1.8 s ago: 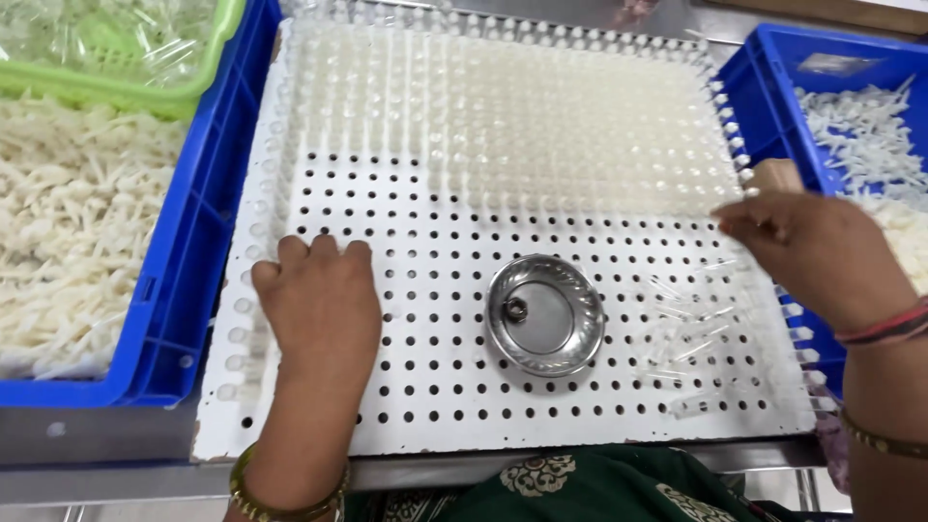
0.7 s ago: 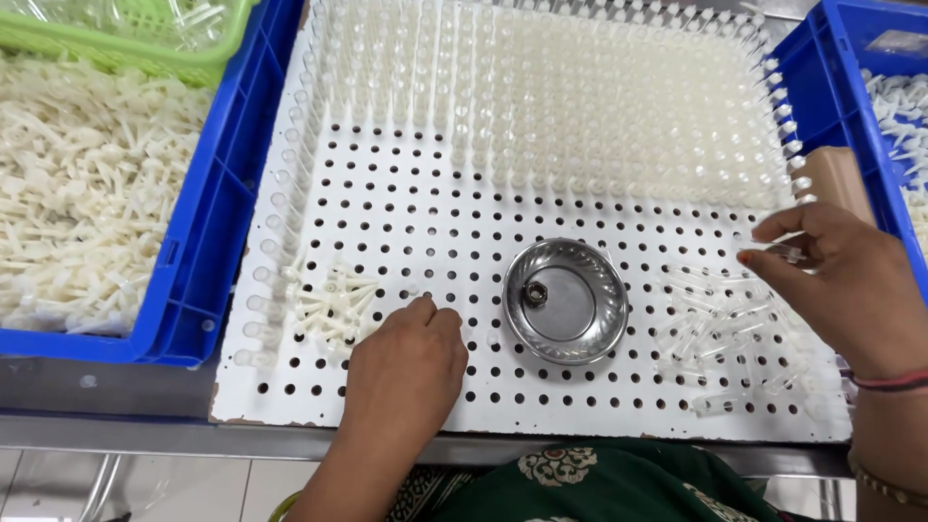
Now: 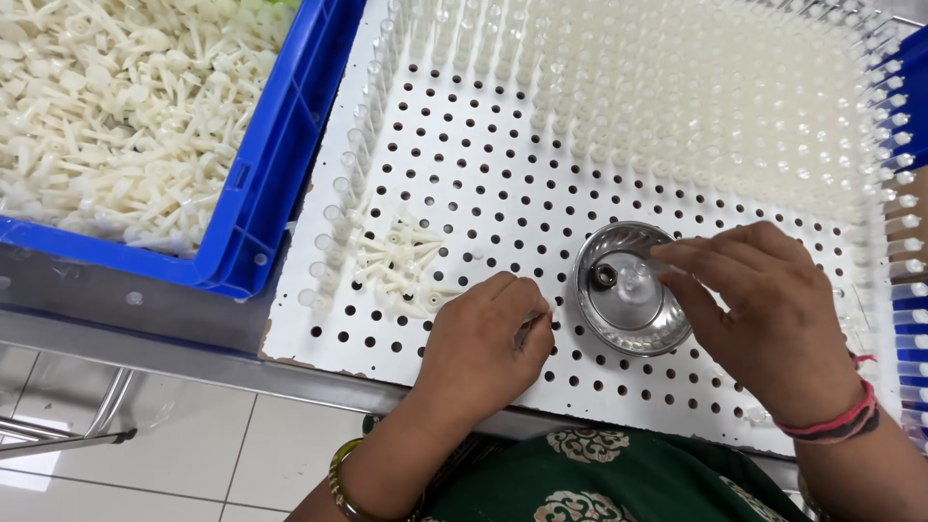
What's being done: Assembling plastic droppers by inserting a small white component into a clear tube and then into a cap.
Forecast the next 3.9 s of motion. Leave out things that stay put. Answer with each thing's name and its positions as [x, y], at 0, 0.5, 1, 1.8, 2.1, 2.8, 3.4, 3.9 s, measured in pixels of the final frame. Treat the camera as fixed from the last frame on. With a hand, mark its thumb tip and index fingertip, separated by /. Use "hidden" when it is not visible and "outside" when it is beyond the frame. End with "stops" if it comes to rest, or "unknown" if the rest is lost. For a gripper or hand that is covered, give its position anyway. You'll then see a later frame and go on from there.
clear plastic tube: [644, 271] [657, 266] [669, 311] [616, 168] hidden hidden hidden hidden
white plastic nozzle: [525, 332] [565, 296] [634, 320] hidden hidden hidden hidden hidden
clear plastic tube: hidden hidden hidden hidden hidden [906, 265] [778, 435] [770, 430]
left hand: [541, 322]/[533, 318] [564, 312]/[565, 294] [613, 334]/[624, 310] [584, 286]/[568, 235] [580, 276]/[566, 229] [594, 281]/[589, 240] [750, 482]/[731, 470] [740, 472]/[731, 474]
right hand: [669, 281]/[664, 255] [662, 287]/[660, 264] [695, 319]/[669, 299] [606, 183]/[623, 152] [878, 182]/[884, 174] [926, 281]/outside [816, 440]/[806, 408] [797, 457]/[804, 406]

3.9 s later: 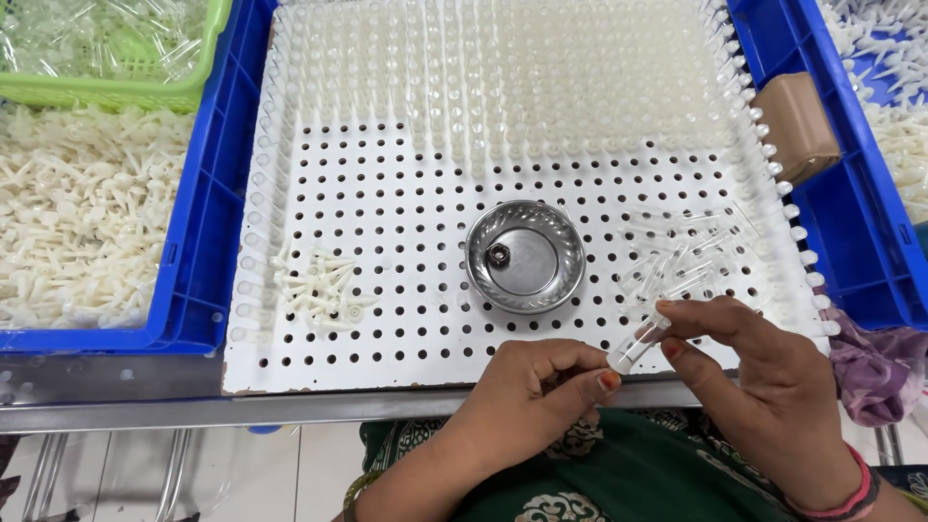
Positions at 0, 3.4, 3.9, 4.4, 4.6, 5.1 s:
white plastic nozzle: [615, 362] [424, 406] [436, 415] [448, 424] [453, 428] [502, 339]
left hand: [611, 382]/[616, 388] [401, 421]/[424, 428] [320, 379]/[317, 385] unknown

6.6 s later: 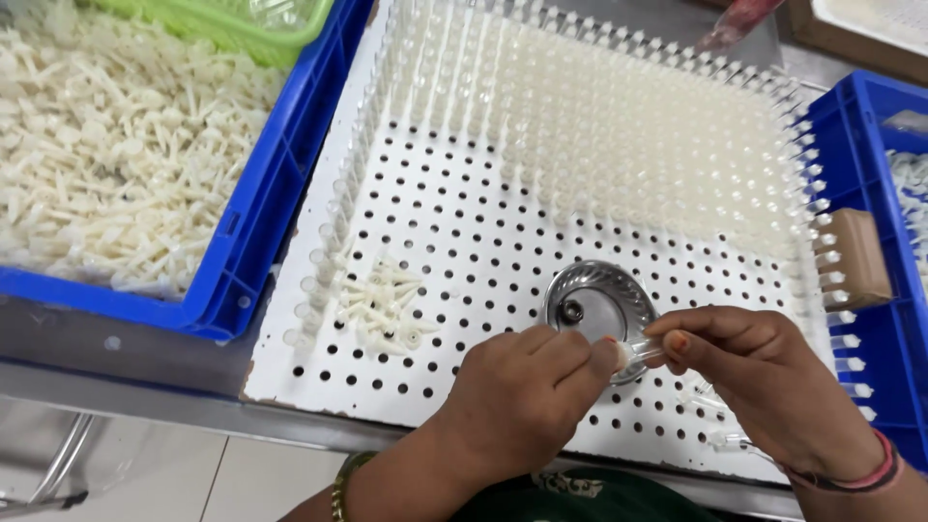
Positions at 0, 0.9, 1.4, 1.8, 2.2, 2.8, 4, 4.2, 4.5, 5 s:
clear plastic tube: hidden hidden hidden hidden [658, 322] [614, 324] [646, 326] [656, 349] [641, 346] [621, 227]
white plastic nozzle: hidden hidden hidden hidden hidden hidden [595, 354] [623, 358] [616, 350] hidden
left hand: [597, 378]/[606, 351] [507, 359]/[531, 343] [418, 286]/[433, 262] [381, 272]/[379, 281] [387, 264]/[387, 269] [506, 399]/[500, 403] [585, 373]/[590, 363] [606, 374]/[610, 357] [589, 373]/[608, 347] [457, 279]/[462, 251]
right hand: [678, 341]/[652, 333] [723, 288]/[719, 276] [679, 312]/[673, 282] [695, 311]/[697, 290] [644, 322]/[655, 292] [628, 339]/[629, 313] [676, 330]/[662, 310] [693, 345]/[669, 327] [673, 341]/[650, 328] [618, 236]/[636, 224]

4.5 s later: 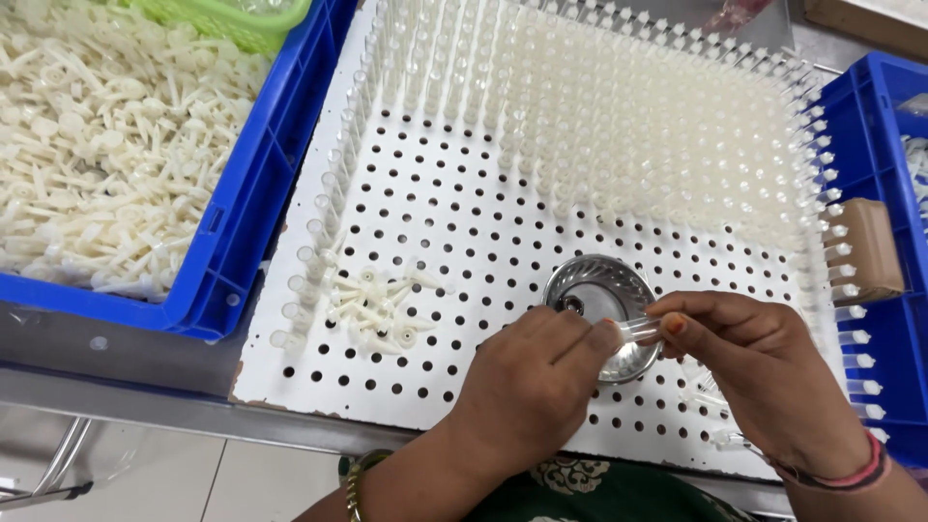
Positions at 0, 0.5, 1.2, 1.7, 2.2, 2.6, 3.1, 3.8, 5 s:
clear plastic tube: [644, 329] [628, 203] hidden hidden hidden hidden hidden hidden hidden
clear plastic tube: hidden hidden hidden hidden [723, 352] [613, 296] [604, 297] [638, 327] hidden
white plastic nozzle: hidden hidden hidden hidden [540, 349] [529, 373] [539, 341] [605, 338] hidden
left hand: [589, 357]/[610, 330] [448, 256]/[454, 226] [445, 284]/[459, 251] [448, 330]/[452, 303] [540, 362]/[537, 343] [532, 383]/[529, 369] [533, 357]/[533, 339] [580, 357]/[595, 332] [396, 294]/[398, 298]
right hand: [678, 324]/[654, 310] [623, 212]/[643, 199] [736, 369]/[722, 339] [774, 420]/[770, 393] [718, 380]/[719, 343] [626, 304]/[630, 282] [616, 307]/[625, 285] [676, 325]/[655, 309] [596, 133]/[593, 116]

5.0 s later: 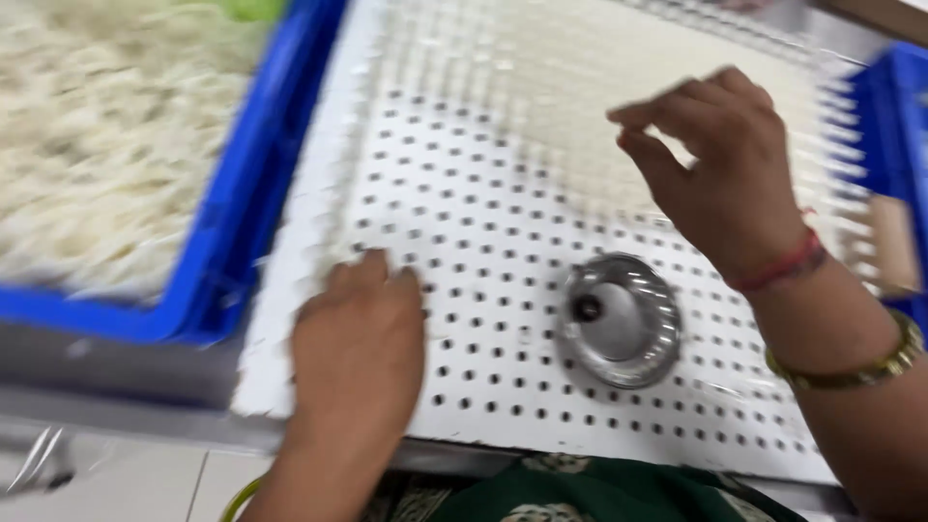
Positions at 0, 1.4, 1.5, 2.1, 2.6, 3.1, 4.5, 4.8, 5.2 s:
clear plastic tube: hidden [613, 305] [628, 299] [652, 328] [609, 301] [498, 88] hidden hidden hidden
white plastic nozzle: hidden [521, 313] [515, 327] [616, 368] [585, 321] hidden hidden hidden hidden
clear plastic tube: hidden hidden hidden hidden hidden hidden hidden [693, 319] [626, 307]
left hand: [408, 312]/[409, 315] [503, 323]/[509, 304] [514, 332]/[508, 319] [596, 379]/[602, 371] [555, 355]/[569, 314] [373, 262]/[380, 231] [517, 409]/[521, 405] [531, 410]/[527, 402] [546, 402]/[545, 386]
right hand: [627, 142]/[625, 124] [628, 315]/[637, 291] [628, 315]/[637, 291] [689, 324]/[669, 307] [644, 286]/[628, 278] [480, 102]/[505, 88] [789, 269]/[776, 232] [693, 321]/[701, 293] [655, 321]/[652, 295]

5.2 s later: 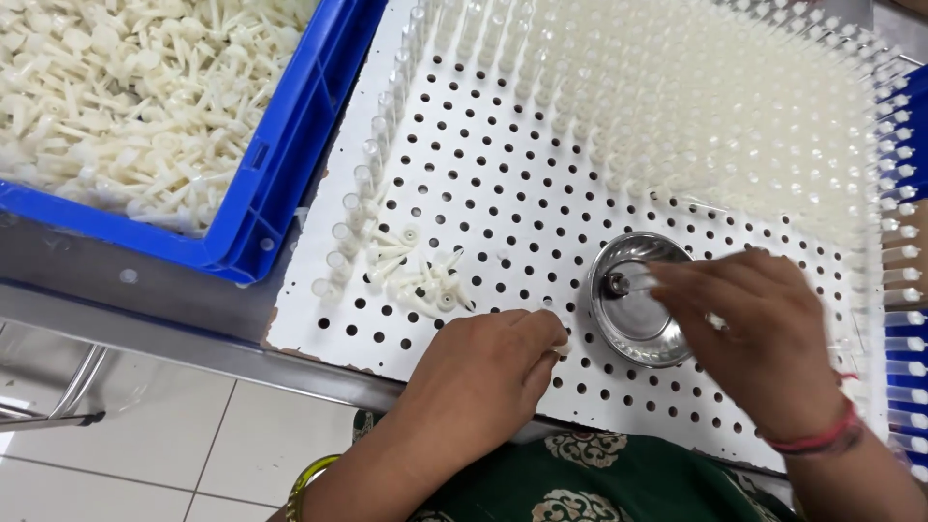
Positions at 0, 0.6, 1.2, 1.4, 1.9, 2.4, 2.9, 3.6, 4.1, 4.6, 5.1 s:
clear plastic tube: [638, 281] [665, 312] [593, 190] [533, 54] hidden hidden hidden hidden hidden hidden hidden
white plastic nozzle: [561, 348] [631, 323] hidden hidden hidden hidden hidden hidden hidden hidden hidden
clear plastic tube: [710, 206] [710, 206] [710, 206] [710, 206] [710, 206] [726, 222] [659, 295] [638, 282] [703, 282] [722, 316] [633, 271]
white plastic nozzle: hidden hidden hidden hidden hidden hidden [581, 307] [559, 323] [601, 317] [684, 322] [603, 284]
left hand: [550, 364]/[550, 350] [614, 331]/[615, 319] [531, 259]/[533, 223] [436, 186]/[429, 141] [478, 284]/[461, 284] [493, 270]/[503, 250] [578, 320]/[572, 304] [562, 332]/[557, 323] [589, 322]/[591, 309] [666, 335]/[671, 317] [584, 299]/[592, 259]
right hand: [666, 297]/[666, 269] [708, 313]/[683, 293] [617, 197]/[615, 186] [517, 69]/[540, 46] [782, 164]/[787, 151] [728, 235]/[728, 218] [685, 315]/[672, 287] [654, 308]/[641, 278] [716, 301]/[697, 273] [740, 325]/[714, 300] [667, 260]/[641, 249]

